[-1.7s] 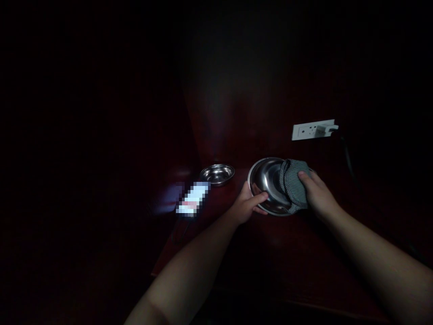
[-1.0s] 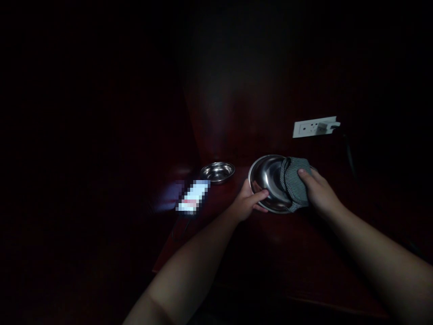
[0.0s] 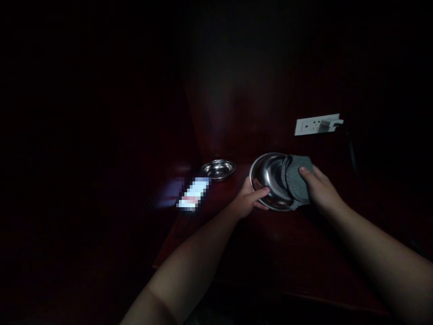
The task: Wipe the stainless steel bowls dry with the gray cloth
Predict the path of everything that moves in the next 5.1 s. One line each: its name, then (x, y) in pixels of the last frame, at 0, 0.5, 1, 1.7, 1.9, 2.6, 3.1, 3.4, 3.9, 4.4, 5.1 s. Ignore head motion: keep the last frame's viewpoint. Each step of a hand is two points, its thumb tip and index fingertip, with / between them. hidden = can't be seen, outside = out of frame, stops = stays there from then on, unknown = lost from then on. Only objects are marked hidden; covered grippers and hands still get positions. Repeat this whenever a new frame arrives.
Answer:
left hand: (271, 190)/(263, 179) (271, 190)/(263, 179) (271, 191)/(263, 179) (268, 188)/(261, 175) (265, 186)/(260, 177) (255, 179)/(258, 178) (264, 187)/(262, 179) stops

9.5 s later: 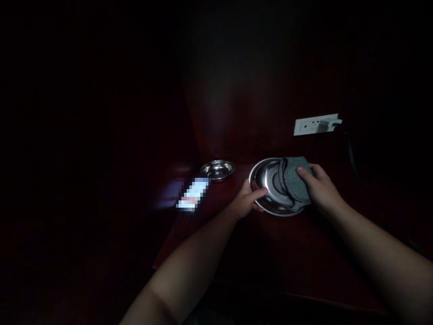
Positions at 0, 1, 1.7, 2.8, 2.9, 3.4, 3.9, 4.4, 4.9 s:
stainless steel bowl: (279, 187) (278, 186) (278, 186) (279, 186) (279, 186) (279, 186) (278, 187) (275, 197) (276, 201)
gray cloth: (296, 181) (295, 180) (295, 180) (296, 180) (296, 180) (296, 180) (295, 180) (292, 190) (293, 195)
left hand: (268, 190)/(261, 181) (268, 190)/(261, 183) (268, 190)/(261, 183) (269, 191)/(262, 182) (270, 191)/(262, 181) (269, 191)/(261, 179) (267, 186)/(260, 181) (262, 181)/(263, 181) (262, 183)/(264, 182)
right hand: (296, 167)/(297, 168) (296, 167)/(298, 169) (296, 167)/(298, 169) (297, 166)/(300, 169) (297, 166)/(300, 169) (297, 167)/(301, 169) (295, 167)/(298, 171) (287, 176)/(289, 176) (280, 188)/(280, 174)

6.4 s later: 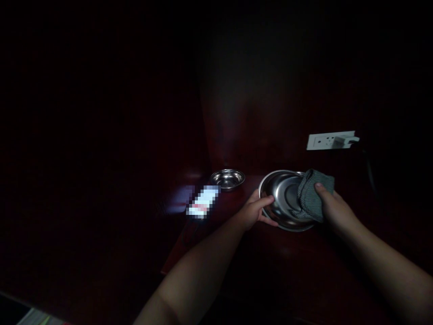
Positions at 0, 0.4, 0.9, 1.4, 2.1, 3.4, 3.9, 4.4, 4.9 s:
left hand: (274, 199)/(272, 190) (275, 199)/(271, 191) (284, 210)/(276, 191) (287, 213)/(273, 191) (283, 206)/(271, 190) (281, 203)/(271, 187) (283, 205)/(271, 186) (279, 201)/(272, 186) (275, 199)/(268, 194)
right hand: (314, 185)/(309, 187) (307, 187)/(304, 186) (318, 182)/(314, 182) (310, 183)/(308, 180) (305, 186)/(302, 183) (303, 186)/(301, 184) (304, 185)/(301, 185) (305, 186)/(303, 185) (318, 181)/(325, 180)

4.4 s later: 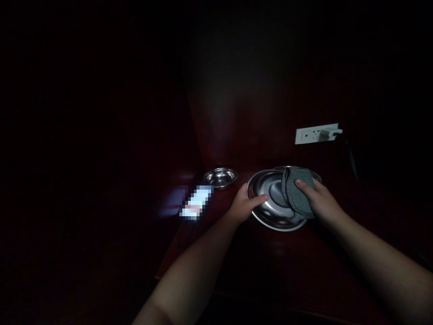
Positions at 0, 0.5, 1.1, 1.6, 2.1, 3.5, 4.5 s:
stainless steel bowl: (279, 200) (282, 192) (280, 189) (279, 190) (278, 192) stops
gray cloth: (298, 191) (306, 186) (301, 189) (298, 192) (297, 193) (298, 192) hidden
left hand: (269, 197)/(262, 182) (266, 195)/(260, 190) (273, 205)/(265, 190) (273, 204)/(264, 190) (274, 206)/(263, 186) (265, 195)/(264, 187) (264, 194)/(262, 189)
right hand: (294, 180)/(292, 179) (305, 175)/(313, 173) (320, 173)/(313, 175) (311, 173)/(310, 175) (296, 178)/(304, 177) (303, 175)/(301, 176) unknown

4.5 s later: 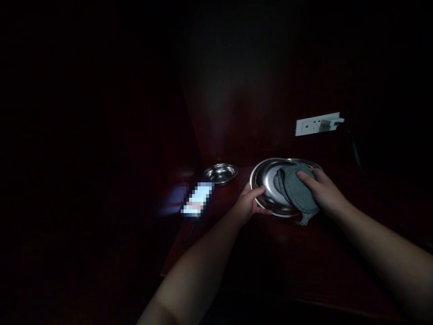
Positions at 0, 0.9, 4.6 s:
gray cloth: hidden (301, 190) (323, 178)
left hand: (265, 188)/(263, 183) (273, 195)/(265, 185) (276, 210)/(274, 208)

